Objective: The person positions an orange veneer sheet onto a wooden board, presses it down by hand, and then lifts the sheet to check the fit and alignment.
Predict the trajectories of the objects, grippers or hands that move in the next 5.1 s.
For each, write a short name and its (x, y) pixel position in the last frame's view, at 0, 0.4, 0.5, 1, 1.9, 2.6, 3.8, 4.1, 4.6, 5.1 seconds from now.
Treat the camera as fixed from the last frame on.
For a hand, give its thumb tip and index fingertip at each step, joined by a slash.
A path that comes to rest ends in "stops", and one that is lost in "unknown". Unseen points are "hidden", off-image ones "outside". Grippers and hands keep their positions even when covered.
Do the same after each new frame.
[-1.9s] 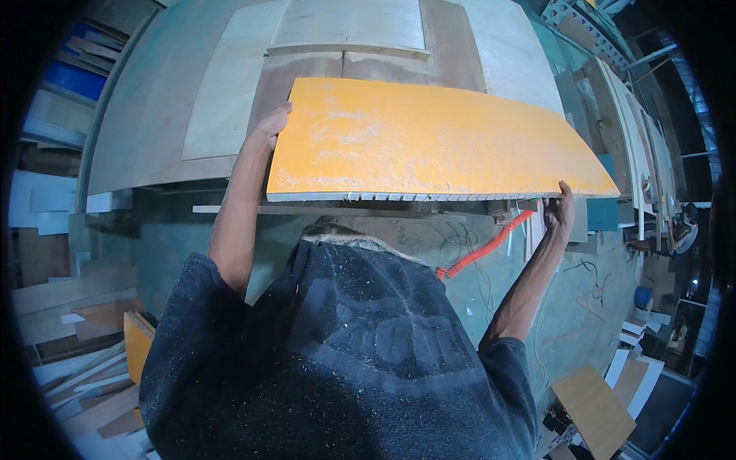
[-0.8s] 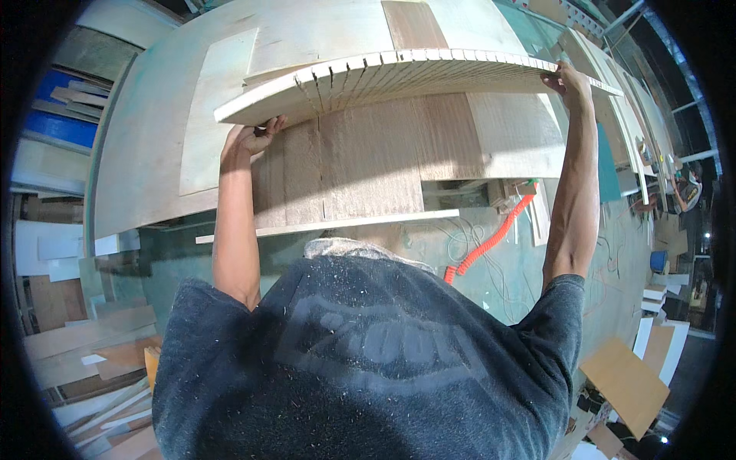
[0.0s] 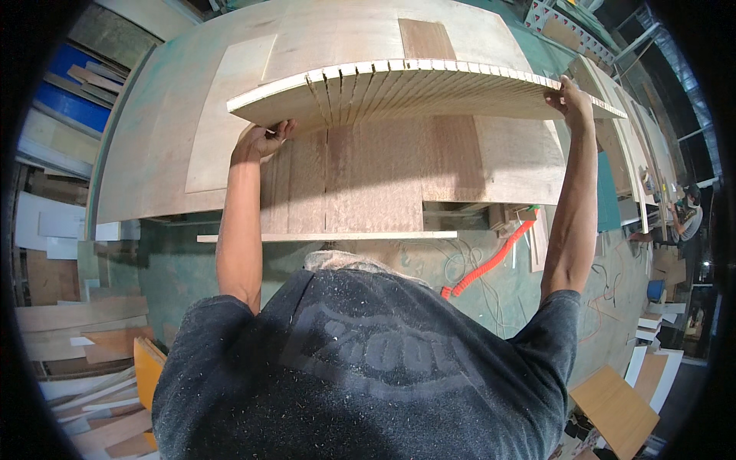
orange laminated plywood panel: (414, 90) (416, 96) (425, 113) (434, 190) (428, 193) (427, 187) (410, 188) (367, 210) (235, 220) (144, 279)
left hand: (276, 111)/(285, 114) (274, 117)/(281, 117) (280, 126)/(289, 126) (278, 163)/(296, 170) (283, 169)/(290, 178) (287, 181)/(289, 195) (275, 188)/(282, 199) (222, 241)/(239, 245) (172, 352)/(180, 345) (178, 405)/(189, 394)
right hand: (560, 74)/(555, 85) (561, 89)/(555, 98) (566, 108)/(560, 116) (539, 218)/(537, 211) (514, 233)/(507, 230) (521, 234)/(510, 223) (530, 234)/(524, 221) (522, 248)/(514, 229) (368, 159)/(356, 145) (163, 177)/(161, 181)

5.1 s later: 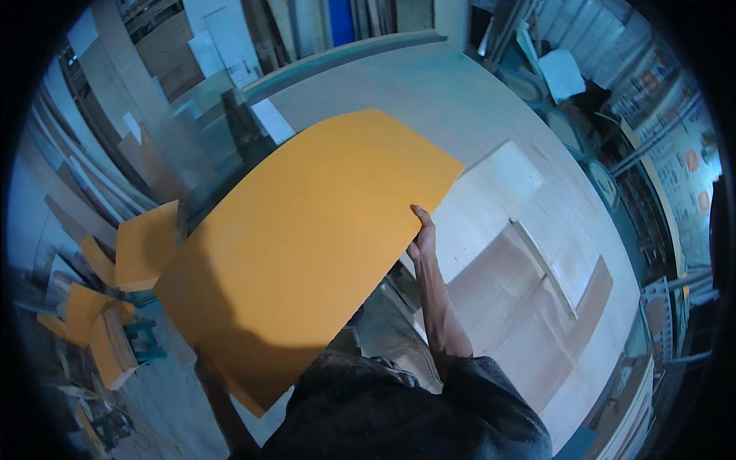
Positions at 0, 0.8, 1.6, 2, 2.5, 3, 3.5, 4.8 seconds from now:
orange laminated plywood panel: (305, 247) (345, 232) (419, 278) (399, 252) (393, 226) (384, 232) (390, 231) (397, 234)
left hand: (195, 346)/(211, 342) (286, 349)/(271, 330) (438, 336)/(440, 332) (393, 356)/(391, 348) (347, 288)/(360, 283) (374, 283)/(383, 273) stops
right hand: (420, 209)/(410, 203) (433, 167)/(422, 172) (469, 334)/(460, 324) (501, 306)/(493, 295) (538, 271)/(531, 265) (538, 267)/(532, 265) (537, 275)/(533, 275) (539, 278)/(527, 273)

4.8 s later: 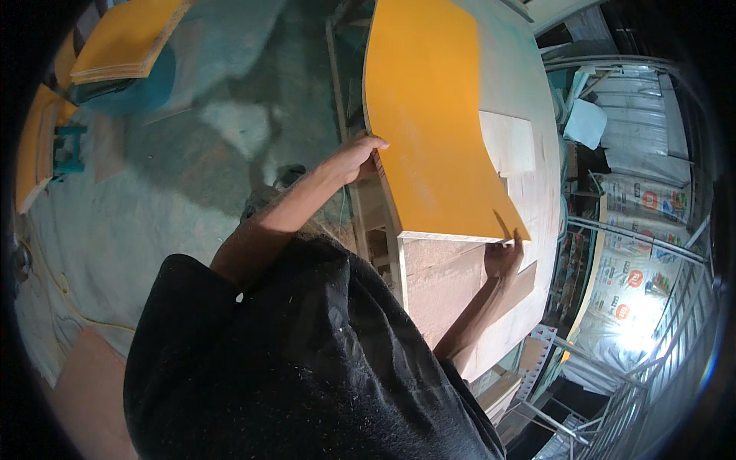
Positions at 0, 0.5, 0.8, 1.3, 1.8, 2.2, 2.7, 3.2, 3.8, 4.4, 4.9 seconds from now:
orange laminated plywood panel: (428, 115) (437, 119) (441, 113) (438, 115) (437, 112) (438, 113) (439, 116) (434, 118) (437, 105) (436, 111) (445, 98)
left hand: (389, 141)/(395, 138) (417, 142)/(421, 147) (419, 142)/(425, 145) (415, 147)/(420, 149) (412, 149)/(418, 151) (410, 151)/(418, 153) (412, 150)/(420, 154) (400, 127)/(418, 139) (424, 132)/(429, 135) (430, 154)/(432, 144) (431, 153)/(432, 145)
right hand: (517, 231)/(506, 221) (519, 227)/(512, 209) (519, 235)/(515, 211) (520, 227)/(518, 209) (521, 223)/(521, 209) (519, 223)/(517, 208) (518, 225)/(514, 210) (537, 212)/(529, 197) (535, 206)/(528, 191) (528, 205)/(522, 189) (527, 203)/(521, 191)

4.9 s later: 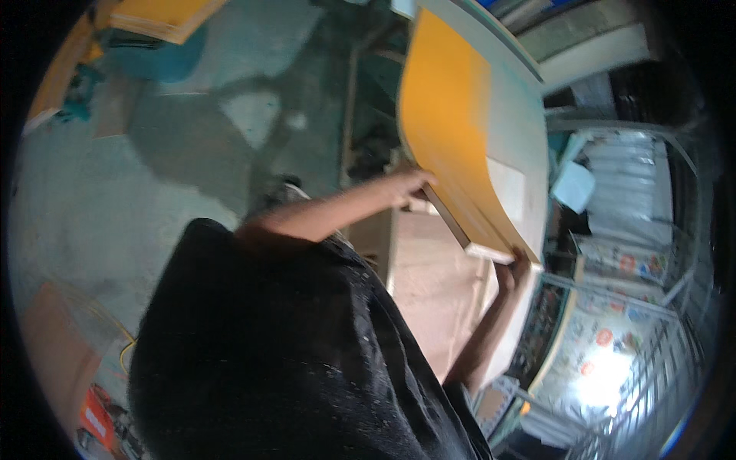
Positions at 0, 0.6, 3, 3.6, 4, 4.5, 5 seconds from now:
orange laminated plywood panel: (449, 129) (458, 117) (445, 152) (454, 150) (440, 163) (438, 168) (438, 155)
left hand: (431, 174)/(431, 168) (430, 184)/(434, 183) (392, 52)/(366, 65) (411, 62)/(411, 73) (393, 75)/(392, 83) (392, 73)/(391, 79) (396, 55)/(386, 64)
right hand: (507, 235)/(502, 224) (498, 244)/(488, 224) (442, 260)/(444, 264) (441, 266)/(448, 268) (434, 265)/(433, 271) (422, 271)/(425, 275) (419, 271)/(417, 279)

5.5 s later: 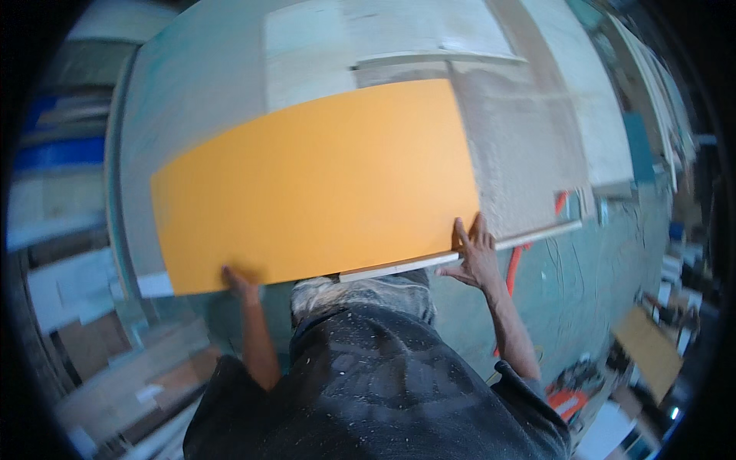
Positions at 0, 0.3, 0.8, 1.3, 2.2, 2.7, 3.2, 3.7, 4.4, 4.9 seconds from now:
orange laminated plywood panel: (322, 190) (328, 186) (336, 184) (333, 184) (351, 183) (351, 179) (352, 189) (347, 181) (373, 179) (371, 178)
left hand: (222, 264)/(229, 259) (222, 263)/(233, 254) (223, 256)/(233, 264) (253, 131)/(231, 124) (285, 106)/(258, 118) (289, 110)/(261, 114) (289, 108)/(263, 113) (340, 102)/(321, 91) (372, 101)/(348, 90) (393, 110)/(349, 91)
right hand: (441, 265)/(460, 218) (452, 262)/(456, 222) (448, 265)/(457, 224) (418, 267)/(429, 270) (416, 254)/(415, 260) (414, 255)/(413, 261) (411, 253)/(412, 258) (409, 252)/(431, 248) (388, 254)/(396, 246) (390, 249)/(398, 244)

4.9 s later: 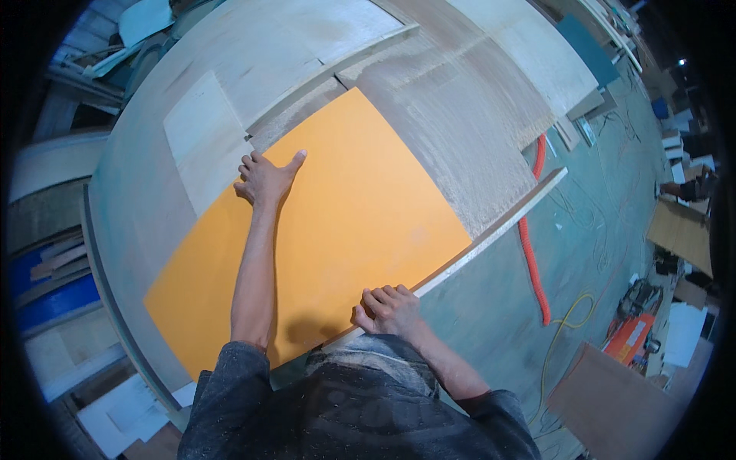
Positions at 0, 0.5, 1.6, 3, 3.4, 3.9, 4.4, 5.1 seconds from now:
orange laminated plywood panel: (311, 242) (303, 246) (305, 243) (311, 242) (314, 245) (320, 249) (324, 250) (329, 248)
wooden table saw sled with fences: (425, 138) (425, 138) (425, 131) (431, 141) (434, 143) (437, 150) (438, 154) (435, 156)
left hand: (304, 157)/(256, 161) (303, 156)/(253, 158) (337, 144)/(324, 119) (359, 149)/(323, 119) (359, 149)/(321, 118) (356, 149)/(320, 118) stops

